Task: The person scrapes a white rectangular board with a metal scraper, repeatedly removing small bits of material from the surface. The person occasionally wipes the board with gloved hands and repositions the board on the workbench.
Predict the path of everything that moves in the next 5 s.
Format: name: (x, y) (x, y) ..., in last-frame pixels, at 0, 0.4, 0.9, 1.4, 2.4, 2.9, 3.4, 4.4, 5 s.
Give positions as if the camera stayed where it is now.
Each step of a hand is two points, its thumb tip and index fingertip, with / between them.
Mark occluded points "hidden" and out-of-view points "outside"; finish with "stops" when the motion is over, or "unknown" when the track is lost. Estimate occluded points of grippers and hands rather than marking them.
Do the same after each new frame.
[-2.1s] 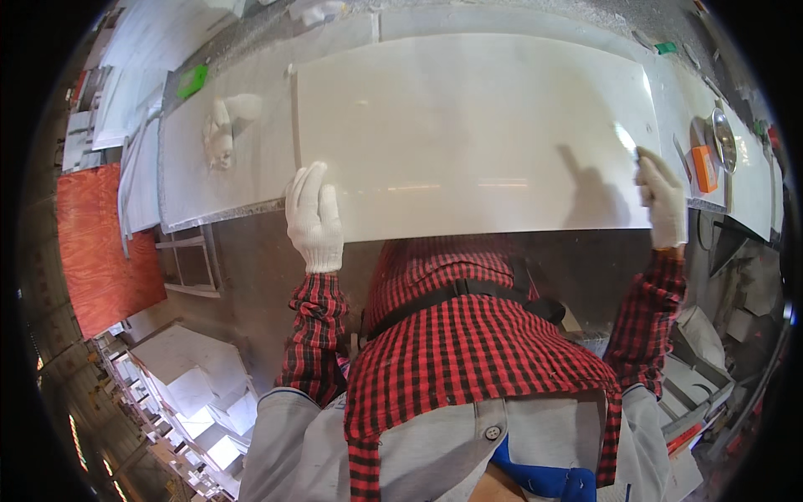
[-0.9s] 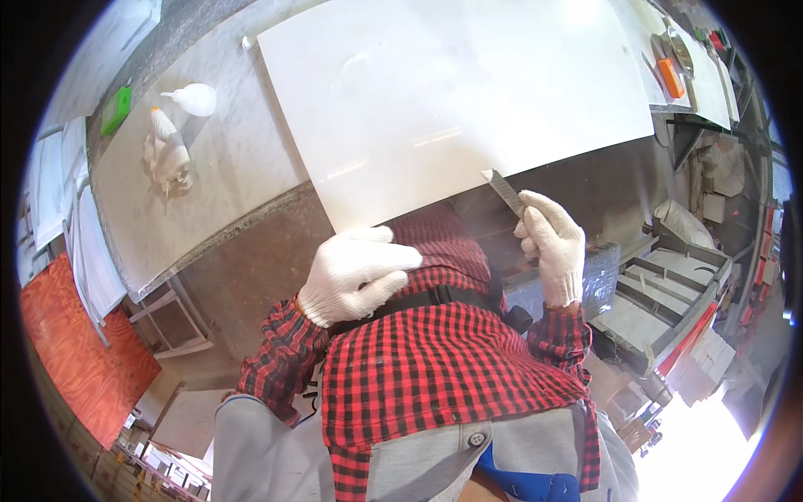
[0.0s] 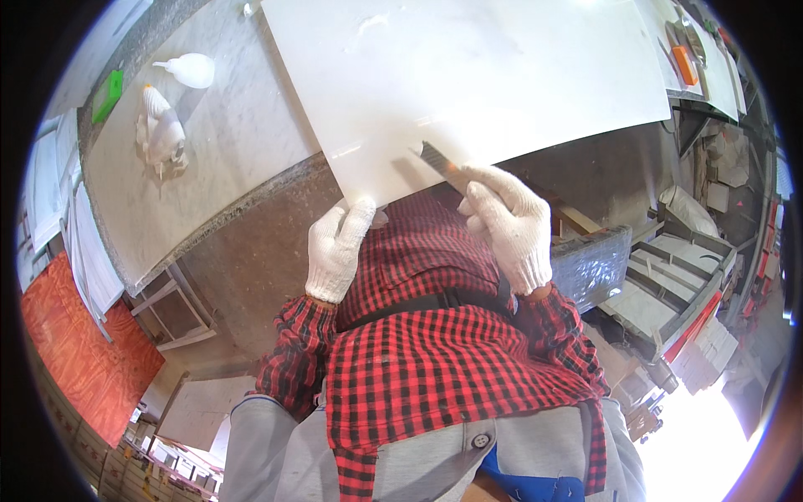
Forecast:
narrow metal scraper: (440, 163) (435, 131) (463, 176) (447, 183) (522, 117) (677, 74) (669, 59) stops
dark angled scraper blade: hidden hidden hidden hidden hidden hidden hidden (434, 101) (447, 119)
small white squeeze bottle: (191, 70) (191, 70) (191, 70) (191, 70) (191, 70) (191, 112) (195, 157) (308, 217) (323, 228)
left hand: (365, 201)/(375, 201) (366, 201)/(376, 198) (363, 198)/(378, 205) (362, 205)/(380, 216) (217, 80)/(161, 88) (198, 75)/(163, 98) (204, 145)/(190, 152) (321, 205)/(299, 202) (338, 217)/(318, 215)
right hand: (473, 188)/(465, 172) (466, 159)/(461, 137) (487, 197)/(480, 181) (477, 205)/(469, 188) (550, 144)/(537, 130) (687, 100)/(679, 91) (697, 55)/(693, 47) (480, 111)/(455, 94) (493, 127)/(464, 108)

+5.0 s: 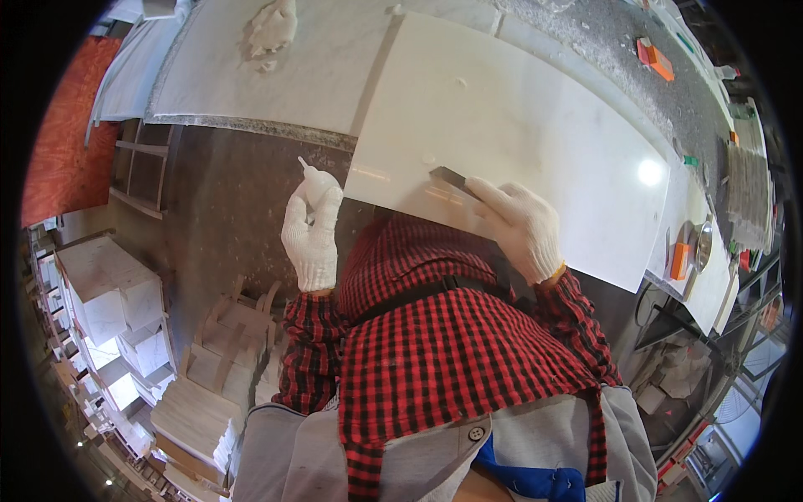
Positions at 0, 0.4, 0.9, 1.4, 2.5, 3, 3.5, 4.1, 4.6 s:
dark angled scraper blade: (455, 181) (444, 164) (462, 169) (517, 154) (515, 154) (515, 155) (513, 154) (665, 219) (520, 80)
small white squeeze bottle: (320, 187) (323, 197) (389, 212) (407, 203) (411, 197) (392, 198) (286, 71) (293, 61) (293, 61)
left hand: (333, 191)/(320, 180) (336, 205)/(324, 192) (395, 223)/(381, 204) (409, 210)/(378, 220) (405, 202)/(389, 215) (382, 202)/(375, 202) (295, 72)/(281, 72) (268, 125)/(242, 117) (314, 152)/(301, 133)
right hand: (483, 208)/(472, 181) (475, 192)/(463, 169) (493, 195)/(483, 175) (531, 189)/(534, 165) (528, 188)/(533, 166) (529, 187)/(534, 168) (527, 185)/(531, 163) (658, 253)/(665, 232) (549, 111)/(534, 103)

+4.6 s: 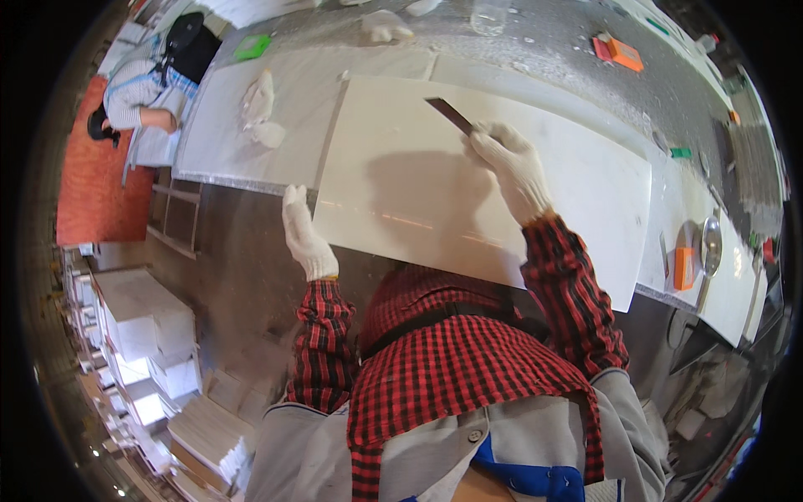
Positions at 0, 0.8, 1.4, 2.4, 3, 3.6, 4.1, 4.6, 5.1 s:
dark angled scraper blade: (450, 115) (365, 117) (485, 129) (593, 185) (588, 182) stops
left hand: (294, 202)/(289, 187) (317, 200)/(311, 182) (325, 216)/(316, 185) (388, 244)/(356, 186) (397, 230)/(364, 181) (380, 241)/(343, 196) (453, 219)/(408, 166) (464, 201)/(434, 153) (485, 188)/(459, 141)
right hand: (480, 137)/(471, 133) (387, 132)/(383, 132) (503, 155)/(494, 153) (597, 211)/(599, 204) stops

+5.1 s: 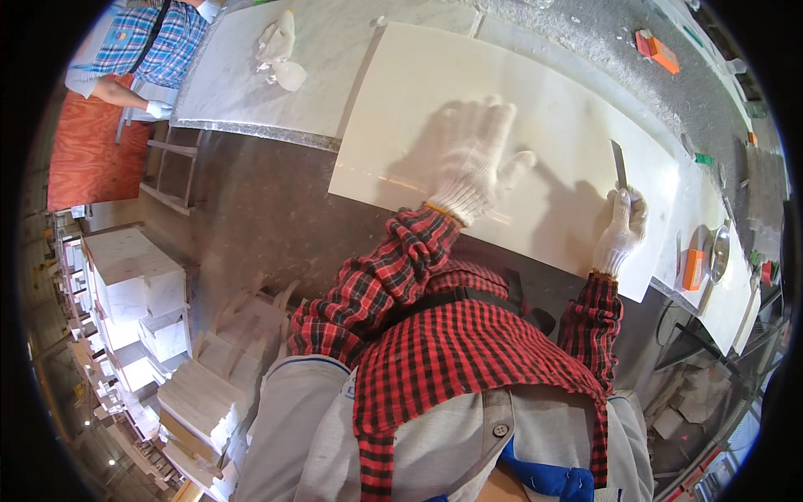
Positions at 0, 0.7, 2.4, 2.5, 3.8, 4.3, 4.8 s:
dark angled scraper blade: (620, 166) (455, 188) (419, 155) (419, 157) (446, 187) (531, 195) (537, 197)
left hand: (527, 156)/(503, 103) (434, 168)/(436, 165) (389, 207)/(408, 139) (388, 207)/(408, 140) (461, 226)/(466, 214) (533, 223)/(533, 225) (541, 224)/(535, 226)
right hand: (624, 193)/(623, 187) (477, 198)/(473, 195) (428, 175)/(426, 147) (427, 176)/(425, 149) (459, 234)/(467, 190) (632, 271)/(638, 256) (659, 286)/(665, 269)

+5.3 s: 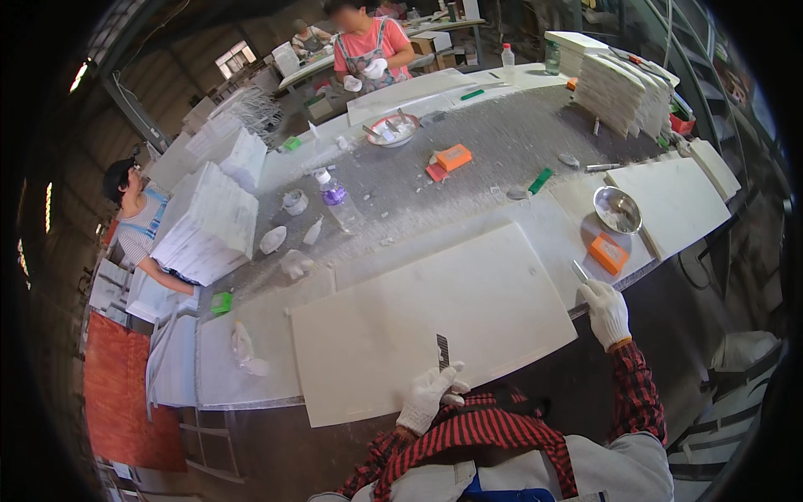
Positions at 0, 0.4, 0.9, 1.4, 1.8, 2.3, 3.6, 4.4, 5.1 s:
narrow metal scraper: (582, 275) (587, 277) (595, 279) (450, 373) (434, 382) (425, 370) (584, 253) (564, 277) (564, 277)
dark angled scraper blade: (443, 351) (444, 352) (445, 355) (425, 351) (415, 353) (401, 364) (401, 384) (384, 407) (403, 383)
left hand: (449, 368)/(459, 369) (449, 369)/(460, 369) (443, 372)/(452, 371) (430, 373)/(440, 367) (420, 371)/(433, 374) (411, 380)/(424, 384) (403, 397)/(425, 403) (397, 421)/(415, 424) (383, 437)/(370, 414)
right hand: (593, 303)/(585, 290) (597, 301)/(592, 290) (595, 293)/(594, 284) (466, 383)/(462, 382) (457, 407)/(447, 397) (445, 376)/(444, 377) (593, 266)/(596, 255) (383, 412)/(387, 424) (400, 389)/(410, 397)

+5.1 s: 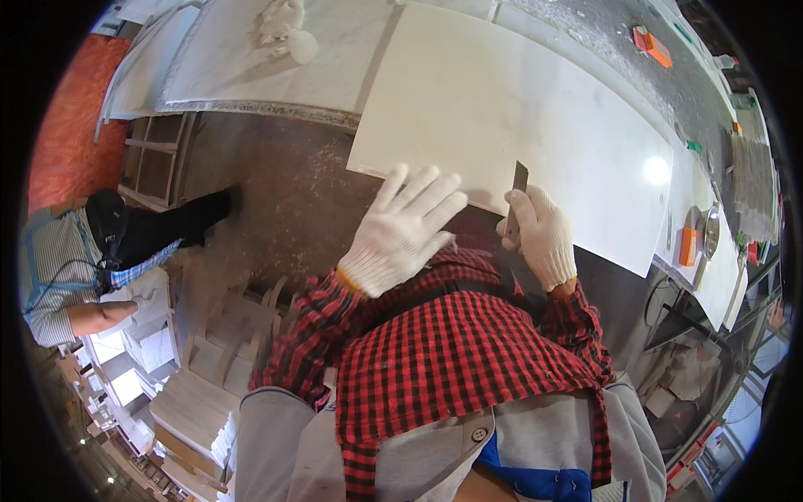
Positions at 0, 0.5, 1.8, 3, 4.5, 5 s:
dark angled scraper blade: (518, 187) (501, 192) (450, 138) (407, 204) (463, 207) (522, 234)
left hand: (445, 237)/(455, 197) (449, 209)/(447, 146) (390, 173)/(357, 126) (309, 170)/(297, 151) (396, 139)/(391, 98) (486, 131)/(503, 112)
right hand: (516, 192)/(507, 206) (493, 221)/(494, 204) (443, 157)/(455, 125) (419, 230)/(418, 196) (469, 243)/(473, 199) (523, 267)/(533, 235)

